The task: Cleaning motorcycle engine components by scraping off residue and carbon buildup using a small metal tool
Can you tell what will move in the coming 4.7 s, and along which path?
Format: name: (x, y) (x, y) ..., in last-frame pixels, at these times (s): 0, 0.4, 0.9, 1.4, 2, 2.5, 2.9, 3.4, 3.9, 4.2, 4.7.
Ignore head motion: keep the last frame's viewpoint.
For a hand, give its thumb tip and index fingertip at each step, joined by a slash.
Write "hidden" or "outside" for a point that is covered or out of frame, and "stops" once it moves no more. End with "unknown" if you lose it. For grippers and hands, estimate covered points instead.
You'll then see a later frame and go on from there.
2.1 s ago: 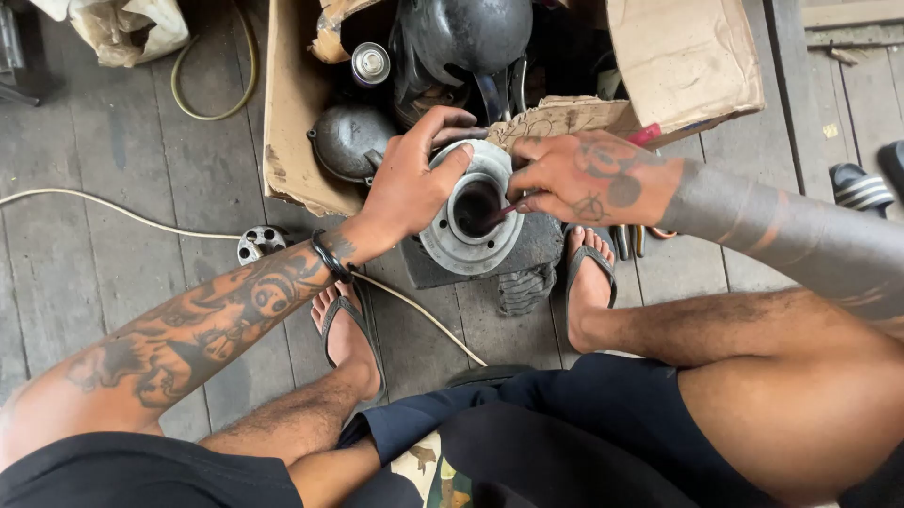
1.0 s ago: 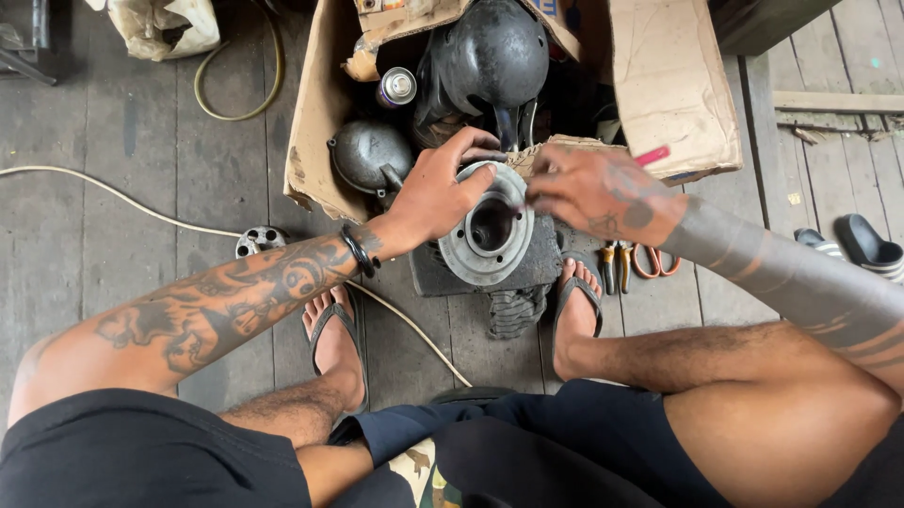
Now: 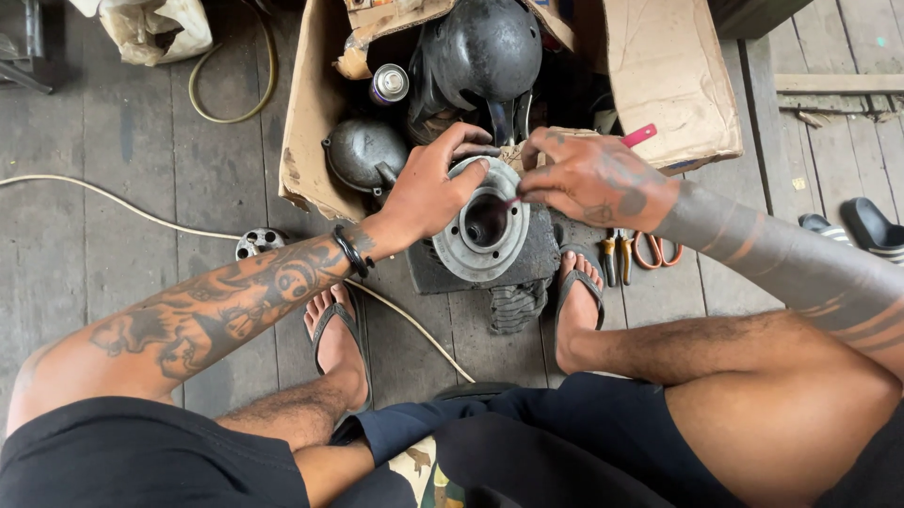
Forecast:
red-handled cleaning brush: (572, 174) (564, 179) (566, 174) (564, 183) (570, 191) (569, 196) (573, 175) (568, 194) (597, 162) (594, 164) (588, 167)
right hand: (532, 194)/(516, 188) (525, 197)/(512, 195) (523, 196)/(507, 191) (527, 207)/(505, 205) (529, 211)/(514, 203) (535, 215)/(514, 204) (548, 198)/(527, 184) (543, 219)/(522, 207) (570, 190)/(565, 184) (566, 188)/(560, 185) (573, 189)/(557, 183)

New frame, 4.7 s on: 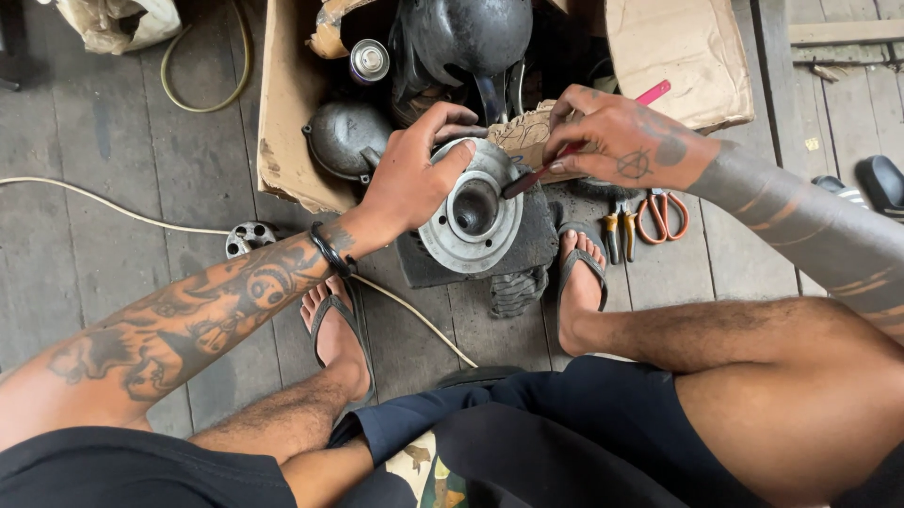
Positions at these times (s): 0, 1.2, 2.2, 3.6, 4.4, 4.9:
red-handled cleaning brush: (586, 140) (588, 150) (589, 151) (597, 151) (560, 149) (544, 147)
left hand: (467, 151)/(473, 122) (465, 152)/(471, 122) (467, 147)/(480, 119) (466, 154)/(472, 124) (453, 133)/(475, 128) (451, 122)/(477, 125)
right hand: (570, 164)/(553, 158) (570, 173)/(555, 166) (558, 174)/(545, 163) (568, 178)/(566, 170) (536, 168)/(532, 157) (522, 167)/(517, 152)

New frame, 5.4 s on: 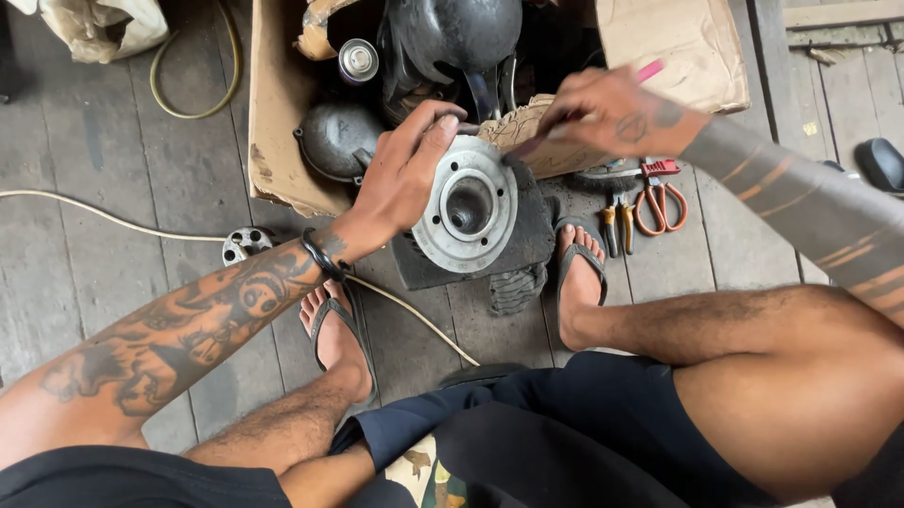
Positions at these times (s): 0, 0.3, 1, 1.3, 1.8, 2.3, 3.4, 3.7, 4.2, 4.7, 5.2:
red-handled cleaning brush: (582, 113) (566, 142) (576, 159) (571, 163) (577, 108) (577, 131) (558, 160) (554, 159) (539, 188) (560, 154) (537, 200)
left hand: (447, 126)/(461, 117) (447, 128)/(460, 118) (444, 135)/(463, 122) (447, 143)/(455, 125) (449, 131)/(470, 123) (450, 141)/(473, 138) (437, 121)/(474, 128) (435, 123)/(480, 128) (441, 118)/(485, 120) (434, 117)/(476, 122) (430, 122)/(473, 126)
right hand: (557, 135)/(550, 132) (543, 171)/(539, 167) (551, 180)/(542, 180) (550, 186)/(540, 184) (552, 125)/(542, 120) (555, 161)/(542, 157) (533, 162)/(517, 160) (533, 153)/(514, 154) (501, 190)/(483, 192) (526, 148)/(504, 146) (501, 206)/(485, 207)

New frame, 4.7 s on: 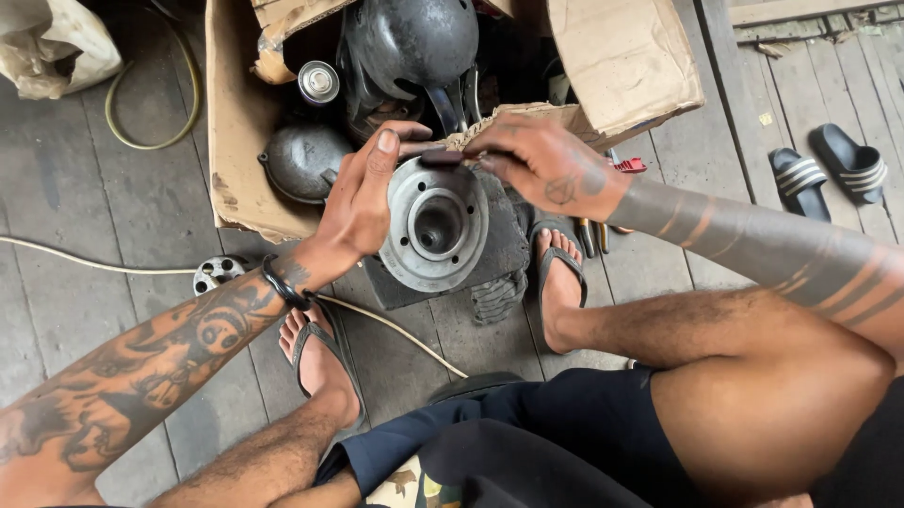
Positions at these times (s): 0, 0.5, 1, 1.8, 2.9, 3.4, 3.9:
red-handled cleaning brush: (520, 159) (502, 206) (504, 171) (498, 206) (512, 160) (507, 170) (506, 165)
left hand: (386, 132)/(433, 133) (383, 137)/(430, 138) (367, 133)/(429, 136) (364, 139)/(424, 137) (377, 147)/(428, 142) stops
right hand: (486, 156)/(464, 154) (466, 215)/(451, 217) (478, 179)/(453, 174) (467, 224)/(444, 218) (482, 187)/(468, 187) (478, 191)/(463, 193) (472, 197)/(461, 194)

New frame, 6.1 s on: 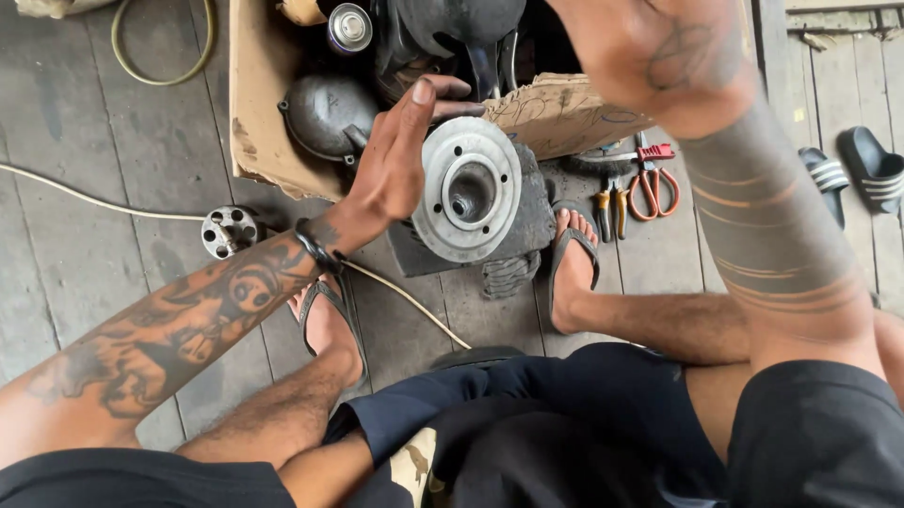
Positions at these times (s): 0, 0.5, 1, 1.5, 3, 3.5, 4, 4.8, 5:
red-handled cleaning brush: hidden (543, 100) (556, 93) (539, 119) (562, 207) (558, 137) (566, 137) (569, 137) (576, 151)
left hand: (415, 86)/(465, 87) (419, 94)/(469, 94) (414, 94)/(468, 95) (425, 102)/(478, 101) (444, 106)/(465, 93) (458, 126)/(463, 104) stops
right hand: (550, 17)/(538, 14) (501, 145)/(486, 134) (498, 141)/(493, 141) (511, 158)/(495, 154) (527, 209)/(514, 186) (513, 174)/(504, 166) (518, 179)/(505, 168) (520, 175)/(502, 159) (527, 187)/(514, 177)

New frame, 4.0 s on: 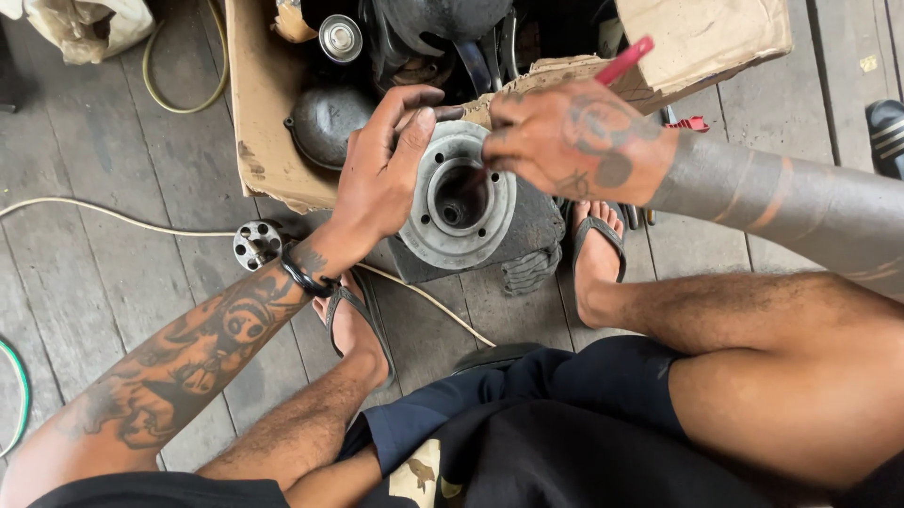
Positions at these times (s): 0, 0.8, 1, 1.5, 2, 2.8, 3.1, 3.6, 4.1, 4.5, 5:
red-handled cleaning brush: (554, 119) (554, 119) (564, 133) (568, 148) (573, 133) (549, 142) (537, 175) (551, 69) (522, 156) (515, 178) (538, 106)
left hand: (427, 120)/(438, 95) (433, 120)/(442, 95) (433, 121)/(440, 96) (435, 118)/(444, 94) (435, 120)/(444, 94) (431, 122)/(440, 96) (428, 116)/(444, 91) (409, 105)/(455, 92) (398, 102)/(451, 88) (391, 100)/(451, 91) (397, 106)/(457, 97)
right hand: (508, 169)/(494, 159) (507, 165)/(485, 151) (515, 176)/(500, 169) (512, 192)/(500, 188) (523, 178)/(510, 168) (522, 183)/(517, 172) (515, 210)/(508, 200) (489, 122)/(501, 114) (493, 164)/(475, 169) (493, 182)/(474, 181) (488, 131)/(482, 127)

